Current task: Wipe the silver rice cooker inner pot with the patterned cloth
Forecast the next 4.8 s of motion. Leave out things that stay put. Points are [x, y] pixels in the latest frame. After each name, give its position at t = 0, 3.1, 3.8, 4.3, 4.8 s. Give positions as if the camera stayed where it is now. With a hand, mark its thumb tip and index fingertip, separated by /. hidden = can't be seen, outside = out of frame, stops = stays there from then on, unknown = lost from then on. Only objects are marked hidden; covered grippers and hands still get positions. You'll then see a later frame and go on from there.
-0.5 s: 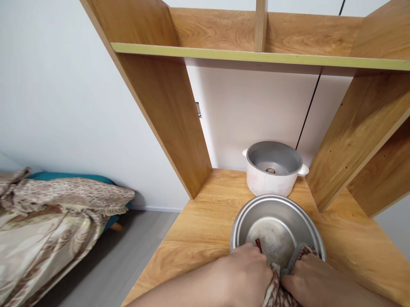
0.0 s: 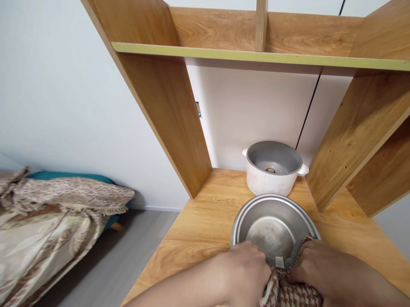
brown patterned cloth: [290, 290] [285, 283] [288, 277] [280, 285] [288, 278]

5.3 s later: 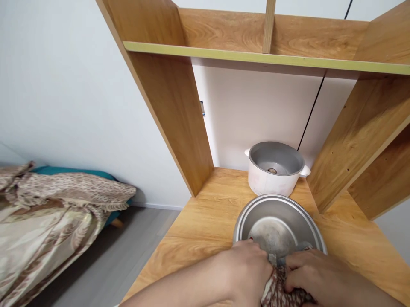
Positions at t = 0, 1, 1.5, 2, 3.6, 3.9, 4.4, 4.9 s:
brown patterned cloth: [281, 286] [290, 275] [286, 273] [283, 281] [290, 276] [289, 276] [279, 286] [288, 275]
left hand: outside/[253, 293] outside/[250, 293] [264, 298]/[254, 296] [260, 306]/[253, 295] outside/[251, 296] outside/[252, 299] outside/[253, 299] outside/[251, 295]
right hand: outside/[289, 306] [310, 299]/[304, 303] [294, 300]/[299, 303] [284, 303]/[288, 295] [315, 300]/outside [315, 291]/[303, 296] outside unknown

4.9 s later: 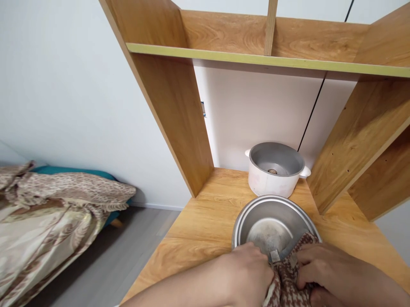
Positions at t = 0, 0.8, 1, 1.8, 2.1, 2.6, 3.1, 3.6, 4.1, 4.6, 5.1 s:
brown patterned cloth: [288, 276] [289, 277] [279, 287] [279, 287] [289, 278] [280, 287] [291, 276] [285, 281] [281, 283] [282, 282] [290, 275]

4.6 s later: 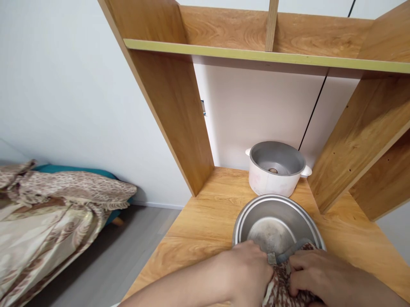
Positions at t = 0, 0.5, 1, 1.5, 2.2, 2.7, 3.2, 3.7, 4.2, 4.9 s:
brown patterned cloth: [283, 282] [290, 275] [290, 275] [281, 277] [287, 272] [276, 282] [282, 276] [286, 271] stops
left hand: outside/[252, 295] outside/[250, 295] outside/[251, 298] [264, 299]/[254, 297] outside/[248, 297] outside/[249, 295] outside/[249, 295] outside/[249, 296] stops
right hand: outside [334, 306]/[313, 305] [317, 292]/[308, 300] [286, 304]/[292, 298] [310, 295]/[305, 298] outside/[282, 296] [302, 301]/[294, 300] [304, 303]/[299, 294] [306, 306]/[295, 297] [314, 302]/[297, 295]

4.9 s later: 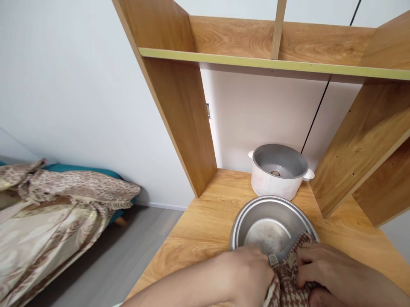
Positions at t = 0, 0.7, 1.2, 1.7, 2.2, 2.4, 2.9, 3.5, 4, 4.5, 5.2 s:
brown patterned cloth: [288, 278] [289, 273] [283, 284] [288, 279] [282, 285] [282, 285] [282, 285] [288, 277] [284, 281] [281, 284] [287, 278]
right hand: [317, 306]/[300, 300] [318, 302]/[303, 300] outside outside/[303, 306] outside outside outside outside/[304, 305] outside/[297, 306] outside outside/[302, 303]

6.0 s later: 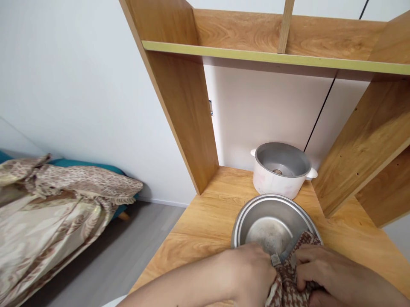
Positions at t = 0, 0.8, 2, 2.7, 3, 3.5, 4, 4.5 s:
brown patterned cloth: [289, 276] [289, 276] [280, 285] [282, 284] [285, 280] [281, 285] [290, 275] [282, 283]
right hand: outside/[304, 302] outside/[305, 303] outside/[289, 306] outside/[293, 306] outside outside/[291, 306] outside outside

